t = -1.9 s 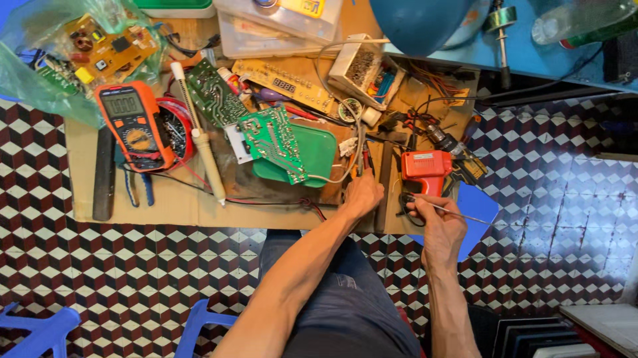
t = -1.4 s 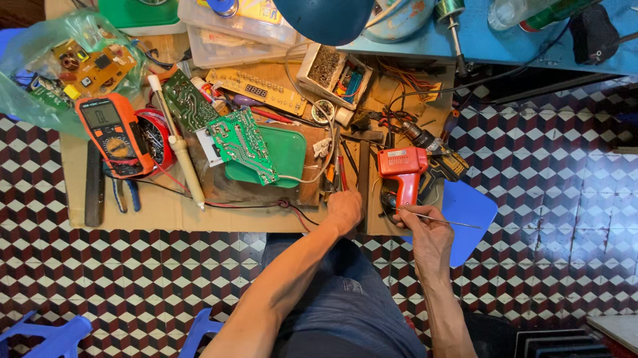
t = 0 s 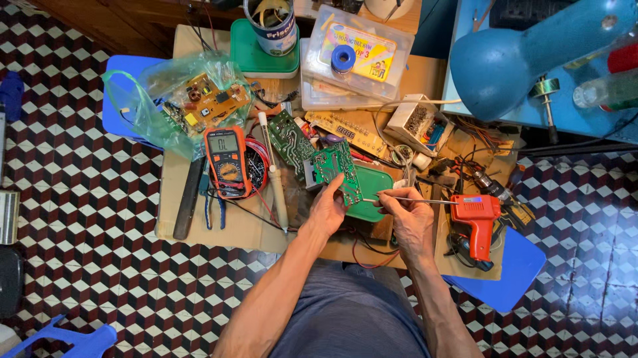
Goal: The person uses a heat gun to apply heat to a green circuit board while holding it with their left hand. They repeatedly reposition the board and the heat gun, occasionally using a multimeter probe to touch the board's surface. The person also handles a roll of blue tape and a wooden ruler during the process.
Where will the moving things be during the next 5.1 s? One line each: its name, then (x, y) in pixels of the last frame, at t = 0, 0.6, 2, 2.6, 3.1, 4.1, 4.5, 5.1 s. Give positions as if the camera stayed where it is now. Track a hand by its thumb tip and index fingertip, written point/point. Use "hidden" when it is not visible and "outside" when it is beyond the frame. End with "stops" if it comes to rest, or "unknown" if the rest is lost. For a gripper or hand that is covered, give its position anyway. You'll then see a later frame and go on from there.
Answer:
green circuit board with heat sink and white cable: (334, 169) (398, 95) (395, 93) (396, 95) (395, 97) (395, 96) (400, 91) (403, 85)
thin metal pick tool: (415, 200) (470, 142) hidden hidden hidden hidden hidden hidden
left hand: (341, 177)/(339, 174) (406, 125)/(399, 110) (409, 127)/(396, 105) (409, 128)/(398, 110) (407, 130)/(397, 113) (407, 129)/(396, 113) (409, 128)/(398, 113) (411, 122)/(406, 109)
right hand: (386, 195)/(384, 196) (437, 123)/(442, 117) (421, 130)/(429, 122) (423, 130)/(431, 123) (418, 132)/(423, 126) (416, 133)/(422, 130) (421, 126)/(427, 124) (421, 126)/(432, 125)

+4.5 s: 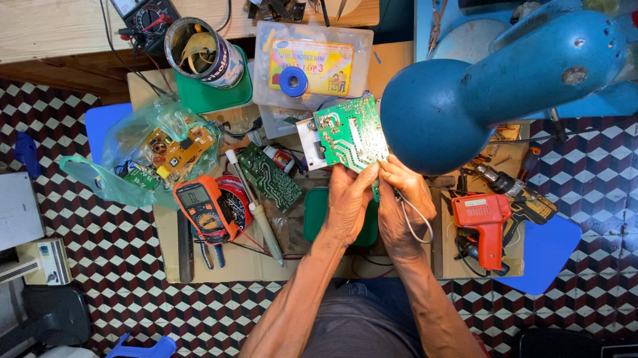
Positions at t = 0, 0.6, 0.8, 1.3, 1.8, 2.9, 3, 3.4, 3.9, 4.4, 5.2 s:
left hand: (372, 168)/(363, 145) (370, 166)/(366, 146) (371, 167)/(366, 146) (371, 165)/(367, 147) (374, 166)/(370, 147) (378, 167)/(375, 149) (378, 167)/(376, 150) (379, 168)/(376, 149) (378, 165)/(379, 150) (374, 167)/(373, 149) (376, 167)/(371, 148)
right hand: (380, 173)/(384, 173) (377, 176)/(388, 178) (378, 175)/(389, 177) (379, 174)/(389, 175) (380, 173)/(389, 174) (384, 174)/(398, 178) (384, 174)/(397, 177) (384, 174)/(395, 176) (386, 171)/(393, 171) stops

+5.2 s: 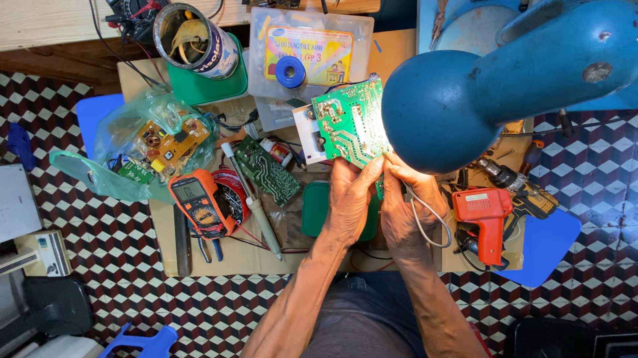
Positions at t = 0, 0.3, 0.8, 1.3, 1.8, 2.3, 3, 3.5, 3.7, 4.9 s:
green circuit board with heat sink and white cable: (347, 125) (346, 128) (345, 128) (344, 128) (343, 130) (342, 131) (301, 139) (304, 161) (294, 168) (292, 195)
red soldering heat gun: (483, 211) (483, 211) (483, 211) (483, 211) (483, 211) (483, 211) (483, 211) (496, 198) (492, 194) (432, 172)
left hand: (376, 161)/(371, 140) (375, 163)/(369, 140) (374, 161)/(368, 138) (373, 162)/(366, 138) (373, 165)/(365, 139) (371, 167)/(366, 143) (330, 167)/(316, 142) (325, 184)/(320, 163) (311, 190)/(308, 171) (307, 215)/(306, 206)
right hand: (384, 166)/(394, 165) (386, 167)/(396, 168) (387, 167)/(398, 168) (383, 168)/(395, 169) (383, 170)/(393, 170) (381, 170)/(391, 168) (401, 216)/(406, 207) (491, 217)/(523, 199) (487, 216)/(520, 200) (406, 181)/(410, 187)

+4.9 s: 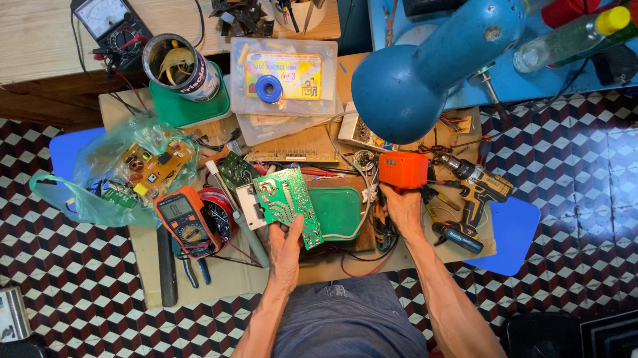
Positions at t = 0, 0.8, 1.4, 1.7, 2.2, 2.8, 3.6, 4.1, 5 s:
green circuit board with heat sink and white cable: (282, 202) (296, 176) (311, 143) stops
red soldering heat gun: (403, 172) (405, 171) (432, 207) (424, 205) (418, 205) stops
left hand: (298, 218)/(296, 212) (319, 198)/(315, 184) (333, 167)/(327, 150) stops
right hand: (382, 185)/(386, 192) (384, 184)/(388, 192) (396, 217)/(395, 208) (386, 217)/(384, 210) (382, 217)/(380, 212) stops

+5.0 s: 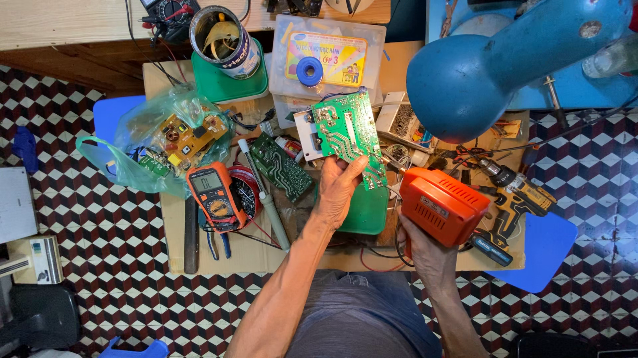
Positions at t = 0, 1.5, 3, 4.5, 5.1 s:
green circuit board with heat sink and white cable: (343, 131) (280, 174) (305, 178) (311, 185) (333, 197)
red soldering heat gun: (442, 207) (442, 181) (427, 180) (447, 192) (466, 230)
left hand: (363, 160)/(358, 145) (297, 197)/(291, 184) (319, 200)/(311, 188) (324, 208)/(320, 196) (350, 218)/(345, 212)
right hand: (404, 218)/(403, 212) (416, 188)/(413, 192) (402, 189)/(403, 196) (420, 195)/(420, 195) (435, 230)/(436, 227)

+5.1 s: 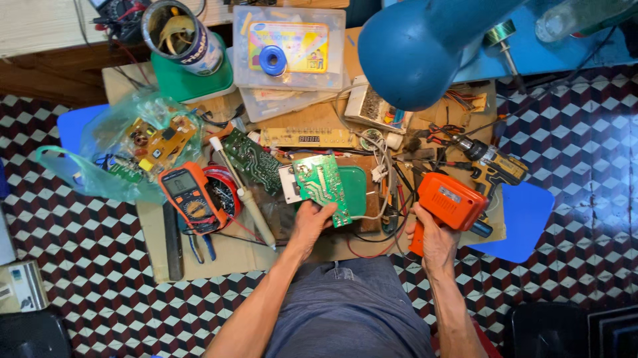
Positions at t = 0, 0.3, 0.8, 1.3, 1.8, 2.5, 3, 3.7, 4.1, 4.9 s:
red soldering heat gun: (449, 203) (458, 221) (493, 260) (468, 235) (471, 210) (428, 198) (404, 202) (410, 203) (411, 197) (407, 198)
blue solder spool: (273, 61) (273, 61) (273, 61) (273, 61) (277, 63) (307, 219) (350, 223) (354, 232) (323, 221) (319, 195)
left hand: (335, 205)/(330, 200) (346, 224)/(338, 229) (280, 218)/(285, 235) (271, 145)/(263, 120) (277, 95)/(281, 78) (293, 202)/(300, 205) (361, 222)/(364, 220) (368, 235)/(368, 230) (334, 217)/(335, 214) (328, 191)/(326, 193)
right hand: (419, 207)/(420, 203) (421, 221)/(419, 218) (450, 254)/(459, 246) (431, 246)/(437, 234) (439, 214)/(437, 199) (395, 215)/(397, 209) (366, 230)/(370, 221) (374, 228)/(377, 217) (375, 223)/(377, 213) (382, 220)/(384, 213)

